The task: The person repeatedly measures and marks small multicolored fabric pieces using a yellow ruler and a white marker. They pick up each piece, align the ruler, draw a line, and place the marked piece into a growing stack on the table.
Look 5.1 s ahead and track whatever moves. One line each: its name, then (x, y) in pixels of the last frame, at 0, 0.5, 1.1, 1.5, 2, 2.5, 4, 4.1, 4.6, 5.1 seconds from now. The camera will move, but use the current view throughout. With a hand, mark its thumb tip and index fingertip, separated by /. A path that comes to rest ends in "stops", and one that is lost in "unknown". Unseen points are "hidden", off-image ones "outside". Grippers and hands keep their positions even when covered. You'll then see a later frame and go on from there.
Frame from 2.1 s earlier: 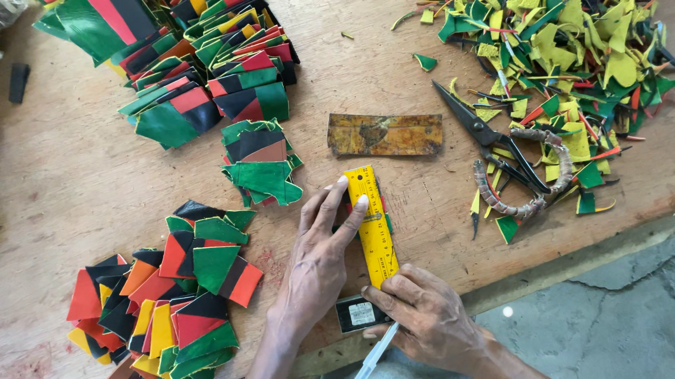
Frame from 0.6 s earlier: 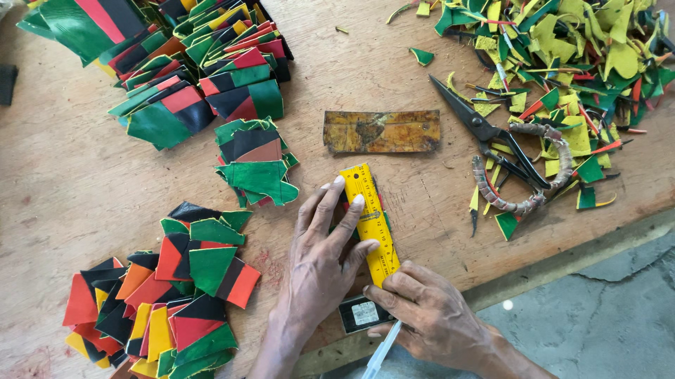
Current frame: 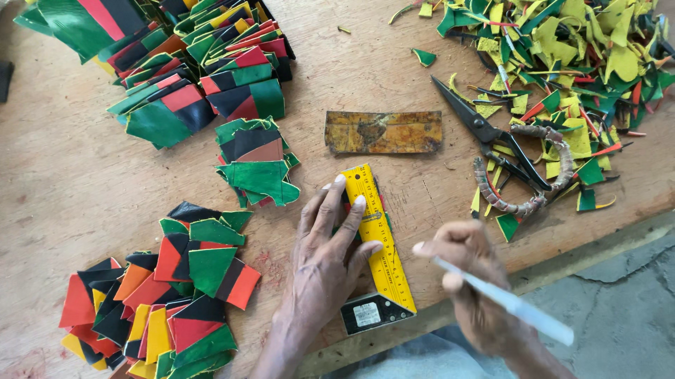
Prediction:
yellow try-square ruler with black handle: (377, 234) (371, 233) (367, 234) (366, 234) (367, 236) (367, 238) (448, 205) stops
white pen: (496, 296) (467, 237) (451, 214) (438, 179) (440, 180) (459, 231) (442, 279) (442, 279) (446, 274) (448, 274)
black, red and green patchwork piece with long pointed edge: (384, 212) (381, 208) (380, 208) (380, 207) (379, 209) (379, 209) (262, 160) (270, 154) (253, 157) (253, 157)
patchwork piece with green peak and black and red stripes: (227, 277) (227, 277) (227, 277) (227, 277) (227, 277) (227, 277) (227, 277) (227, 277) (227, 277) (239, 311)
left hand: (376, 249)/(361, 202) (373, 247)/(364, 199) (373, 248)/(362, 200) (372, 248)/(361, 200) (371, 248)/(361, 200) (372, 249)/(362, 202) (303, 230)/(276, 141) (308, 207)/(290, 147) (217, 251)/(186, 210) (247, 291)/(235, 239)
right hand: (432, 274)/(419, 251) (410, 235)/(410, 224) (396, 215)/(396, 206) (386, 186)/(385, 178) (388, 187)/(387, 181) (407, 236)/(404, 229) (415, 283)/(426, 243) (415, 284)/(426, 245) (433, 285)/(427, 244) (432, 284)/(428, 243)

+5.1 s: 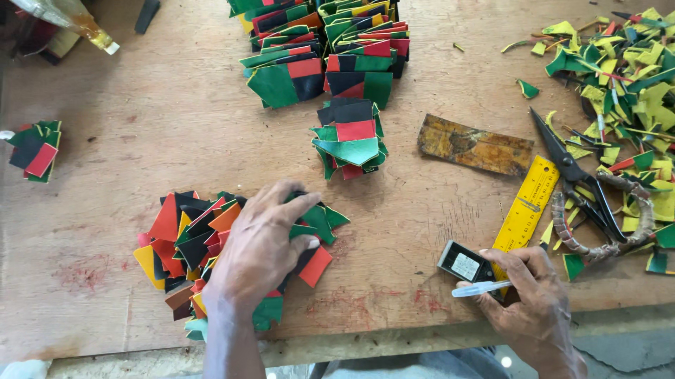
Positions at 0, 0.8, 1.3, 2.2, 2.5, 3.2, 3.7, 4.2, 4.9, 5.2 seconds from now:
yellow try-square ruler with black handle: (522, 216) (515, 212) (520, 218) (520, 218) (520, 218) (520, 218) (520, 218) (520, 218) (516, 218) (497, 229)
white pen: (495, 286) (491, 282) (504, 233) (479, 191) (483, 194) (481, 194) (482, 194) (510, 161) (475, 291) (462, 336)
patchwork piece with green peak and black and red stripes: (304, 255) (382, 239) (412, 212) (431, 199) (427, 192) (425, 192) (423, 192) (421, 195) (434, 204) (437, 203)
worn brown rectangular template: (476, 145) (476, 145) (476, 145) (452, 200) (449, 201) (445, 205) (444, 204) (455, 151) (461, 132) (461, 132)
left hand: (313, 240)/(318, 190) (376, 235)/(383, 205) (403, 252)/(406, 172) (419, 236)/(418, 170) (420, 234)/(419, 186) (419, 230)/(423, 189) (416, 232)/(423, 194) (416, 234)/(416, 187) (414, 228)/(424, 167) (413, 227)/(427, 186)
right hand: (473, 293)/(483, 252) (470, 293)/(479, 247) (487, 236)/(502, 197) (475, 232)/(467, 176) (472, 233)/(465, 176) (467, 232)/(464, 177) (463, 230)/(464, 177) (489, 196)/(511, 134) (471, 298)/(481, 256) (454, 320)/(462, 277)

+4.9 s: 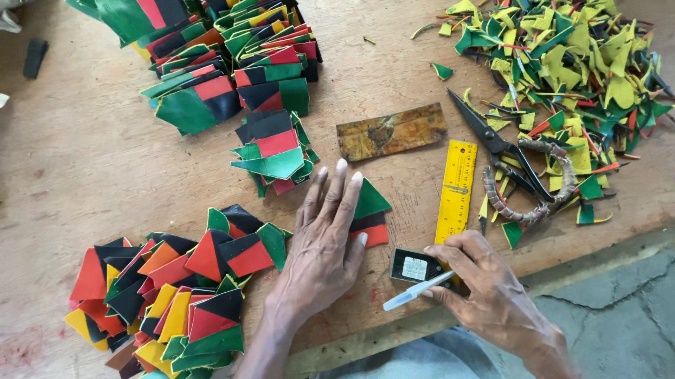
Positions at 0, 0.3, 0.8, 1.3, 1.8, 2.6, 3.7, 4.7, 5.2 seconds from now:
yellow try-square ruler with black handle: (454, 206) (438, 221) (380, 229) (381, 228) (381, 227) (380, 228) (379, 227) (372, 231) (374, 232)
white pen: (431, 284) (425, 332) (378, 335) (380, 333) (379, 333) (378, 334) (382, 331) (444, 191) (459, 236)
patchwork piece with green peak and black and red stripes: (369, 213) (373, 210) (386, 201) (389, 201) (388, 201) (388, 202) (386, 202) stops
left hand: (359, 237)/(354, 177) (359, 236)/(362, 194) (354, 234)/(362, 192) (355, 231)/(365, 193) (355, 231)/(365, 193) (355, 233)/(369, 199) (366, 240)/(366, 202) (373, 245)/(365, 200) (374, 247)/(364, 202)
right hand: (429, 292)/(430, 249) (417, 317)/(415, 275) (396, 321)/(372, 289) (394, 323)/(372, 286) (394, 321)/(372, 285) (393, 326)/(372, 287) (393, 316)/(379, 290) (397, 195)/(396, 187) (409, 240)/(407, 232)

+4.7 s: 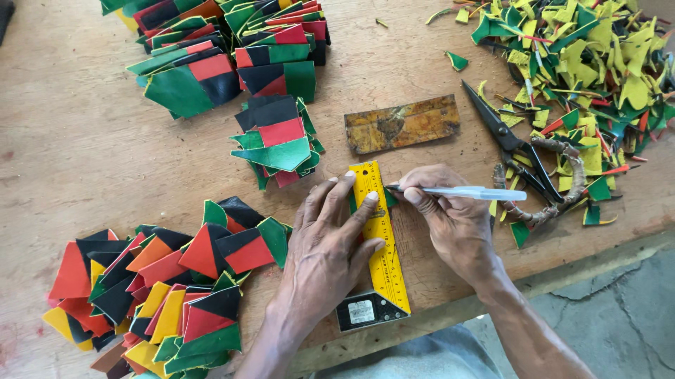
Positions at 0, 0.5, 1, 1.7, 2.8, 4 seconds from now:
yellow try-square ruler with black handle: (381, 232) (382, 232) (382, 234) (452, 207) (457, 207) (379, 224)
white pen: (457, 192) (469, 238) (460, 230) (431, 293) (434, 294) (364, 334)
patchwork piece with green peak and black and red stripes: (388, 201) (389, 201) (390, 202) (375, 213) (378, 210) (392, 206)
left hand: (379, 245)/(372, 198) (380, 247)/(371, 200) (374, 246)/(372, 202) (359, 242)/(353, 185) (375, 262)/(368, 187) (354, 231)/(362, 182)
right hand: (406, 194)/(406, 185) (417, 241)/(415, 232) (416, 253)/(414, 255) (428, 301)/(428, 252) (439, 299)/(431, 253) (385, 319)/(366, 281)

